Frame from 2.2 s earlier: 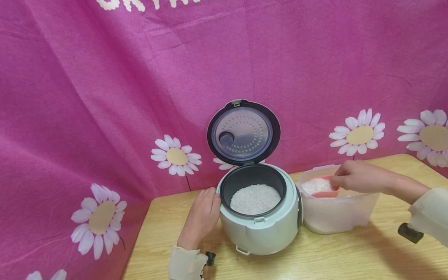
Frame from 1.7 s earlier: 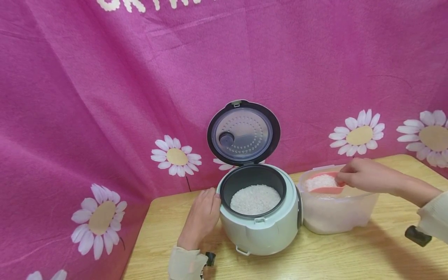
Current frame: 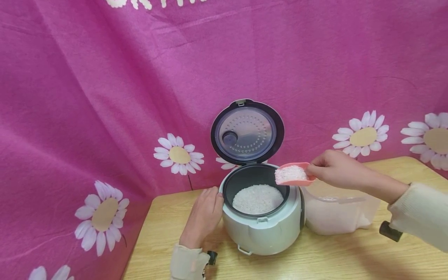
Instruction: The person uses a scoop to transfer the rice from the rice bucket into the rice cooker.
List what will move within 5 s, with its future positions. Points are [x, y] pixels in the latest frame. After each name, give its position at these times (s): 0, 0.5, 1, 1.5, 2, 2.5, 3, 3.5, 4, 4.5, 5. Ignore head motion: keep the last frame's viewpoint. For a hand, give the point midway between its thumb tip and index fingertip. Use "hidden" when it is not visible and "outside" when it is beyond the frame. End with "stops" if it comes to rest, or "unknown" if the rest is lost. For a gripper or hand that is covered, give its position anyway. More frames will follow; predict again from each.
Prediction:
pink plastic rice scoop: [294, 174] [272, 183] [262, 188] [260, 187] [261, 185] [261, 179] [268, 178] [291, 167] [315, 161] [330, 171] [332, 190]
right hand: [312, 175] [288, 183] [278, 186] [277, 185] [276, 184] [278, 184] [286, 181] [309, 172] [331, 169] [348, 176] [345, 186]

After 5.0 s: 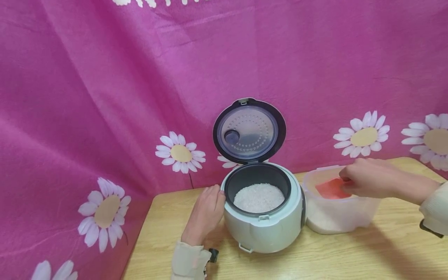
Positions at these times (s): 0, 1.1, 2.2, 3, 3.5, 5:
pink plastic rice scoop: [333, 189] [326, 197] [323, 203] [321, 199] [323, 196] [329, 181]
right hand: [346, 185] [332, 195] [327, 202] [326, 197] [325, 193] [345, 178]

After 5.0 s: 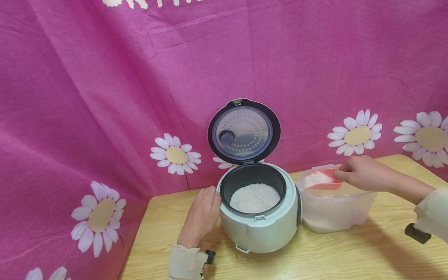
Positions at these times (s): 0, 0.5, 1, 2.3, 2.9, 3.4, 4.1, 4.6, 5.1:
pink plastic rice scoop: [324, 180] [330, 171] [315, 162] [265, 179] [261, 180] [259, 177] [262, 176] [275, 171] [301, 164]
right hand: [339, 177] [340, 170] [336, 162] [282, 179] [273, 181] [275, 183] [281, 179] [292, 174] [318, 167]

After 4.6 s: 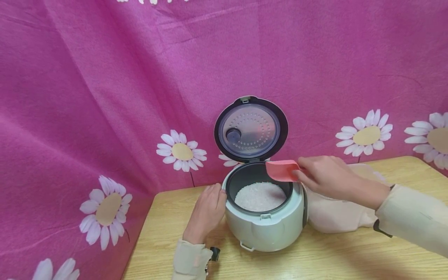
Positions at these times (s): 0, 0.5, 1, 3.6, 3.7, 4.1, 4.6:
pink plastic rice scoop: [282, 170] [309, 164] [335, 164] [340, 197] [337, 196] [335, 195] [331, 196]
right hand: [299, 173] [326, 167] [355, 167] [341, 192] [339, 192] [335, 191] [332, 193]

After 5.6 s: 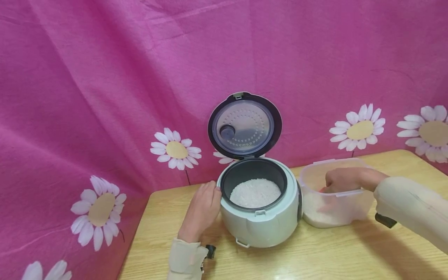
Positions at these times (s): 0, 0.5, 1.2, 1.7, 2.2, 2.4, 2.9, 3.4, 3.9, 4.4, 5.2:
pink plastic rice scoop: [323, 196] [320, 196] [318, 195] [317, 194] [316, 193] [316, 191] [317, 188] [321, 185] [327, 177] [338, 173] [322, 164]
right hand: [324, 194] [323, 193] [322, 192] [323, 192] [322, 191] [324, 190] [324, 186] [332, 183] [339, 176] [349, 173] [339, 168]

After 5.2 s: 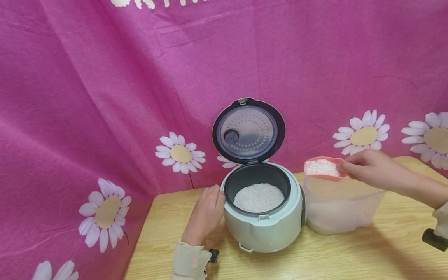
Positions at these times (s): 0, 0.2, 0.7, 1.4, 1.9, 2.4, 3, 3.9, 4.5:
pink plastic rice scoop: [326, 169] [315, 169] [295, 174] [274, 181] [266, 184] [267, 176] [276, 173] [327, 162] [375, 152]
right hand: [343, 172] [334, 173] [312, 177] [288, 183] [282, 184] [284, 180] [294, 177] [343, 170] [386, 160]

